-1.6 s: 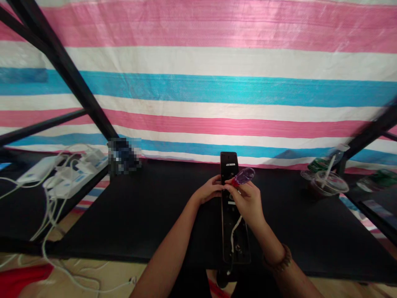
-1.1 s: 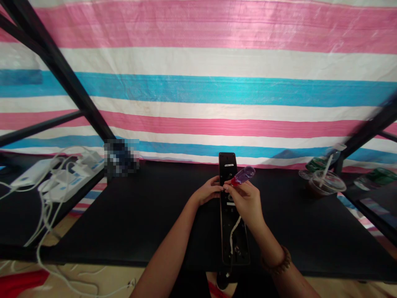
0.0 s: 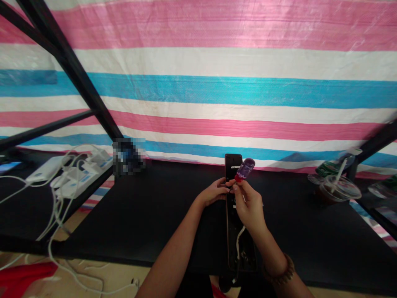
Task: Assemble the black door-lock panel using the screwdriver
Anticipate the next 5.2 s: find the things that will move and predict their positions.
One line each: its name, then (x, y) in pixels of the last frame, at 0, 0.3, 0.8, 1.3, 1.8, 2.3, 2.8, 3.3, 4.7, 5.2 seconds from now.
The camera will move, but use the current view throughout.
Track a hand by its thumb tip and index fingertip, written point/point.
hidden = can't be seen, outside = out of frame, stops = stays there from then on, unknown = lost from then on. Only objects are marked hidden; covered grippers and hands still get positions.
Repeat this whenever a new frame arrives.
screwdriver with purple and red handle: (240, 176) (237, 181) (255, 188) (293, 209) (302, 217) (306, 225) (302, 226) (302, 225) (262, 138) (251, 132)
left hand: (232, 192)/(232, 182) (232, 190)/(229, 178) (230, 195)/(232, 192) (229, 194)/(232, 196) (230, 196)/(231, 198) (230, 195)/(231, 195) (229, 196)/(227, 192) (229, 194)/(228, 192) (231, 216)/(225, 197) (233, 217)/(226, 196)
right hand: (233, 187)/(228, 186) (231, 188)/(228, 188) (244, 193)/(237, 190) (272, 202)/(262, 201) (283, 208)/(273, 208) (291, 215)/(284, 216) (289, 216)/(282, 216) (288, 216)/(281, 216) (251, 140)/(249, 148) (245, 142)/(244, 143)

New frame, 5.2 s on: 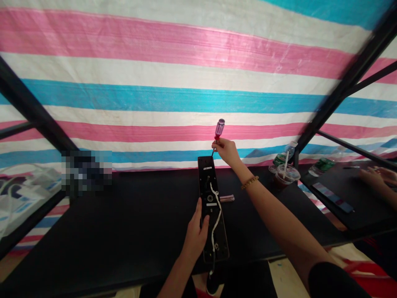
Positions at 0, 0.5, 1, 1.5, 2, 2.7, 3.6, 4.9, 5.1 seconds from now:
screwdriver with purple and red handle: (217, 137) (215, 137) (218, 135) (218, 136) (218, 134) (217, 135) (215, 136) (230, 141) (230, 141)
right hand: (213, 145)/(213, 147) (211, 143)/(211, 145) (213, 141)/(212, 143) (214, 143)/(211, 142) (214, 142)/(211, 143) (214, 142)/(213, 143) (213, 144)/(212, 145) (223, 147)/(221, 146) (223, 148)/(221, 146)

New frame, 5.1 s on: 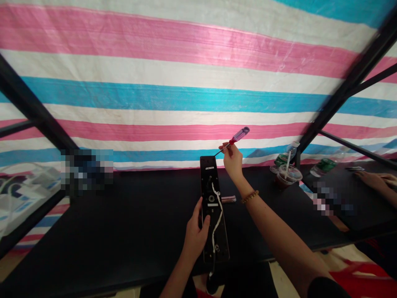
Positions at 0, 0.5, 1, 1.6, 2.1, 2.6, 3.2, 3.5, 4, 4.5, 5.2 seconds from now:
screwdriver with purple and red handle: (233, 141) (228, 142) (229, 141) (234, 197) (249, 194) stops
black lock cover plate: (213, 207) (213, 207) (213, 207) (213, 207) (213, 207) (214, 207) (235, 197) (253, 207) (269, 216) (268, 210) (268, 210)
small metal plate with hole: hidden hidden hidden hidden hidden hidden hidden (212, 202) (199, 218) (194, 233) (194, 233)
left hand: (207, 215)/(202, 199) (208, 215)/(202, 198) (208, 215)/(202, 199) (199, 225)/(198, 221) (184, 203)/(185, 203) (172, 215)/(170, 210) (199, 222)/(201, 217) (212, 202)/(212, 193) (199, 214)/(199, 208) (196, 197)/(197, 193) (201, 174)/(203, 172)
right hand: (224, 147)/(223, 145) (223, 148)/(221, 146) (222, 147)/(221, 145) (226, 206)/(225, 205) (248, 203)/(247, 206) (218, 185)/(217, 175) (236, 194)/(228, 190) unknown

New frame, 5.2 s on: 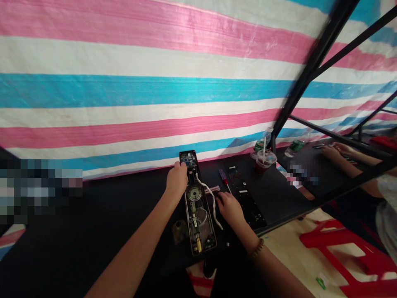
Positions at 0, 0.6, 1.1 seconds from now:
left hand: (182, 171)/(185, 169) (188, 205)/(180, 193) (199, 215)/(187, 202)
right hand: (219, 198)/(217, 196) (187, 184)/(184, 185) (196, 177)/(194, 169)

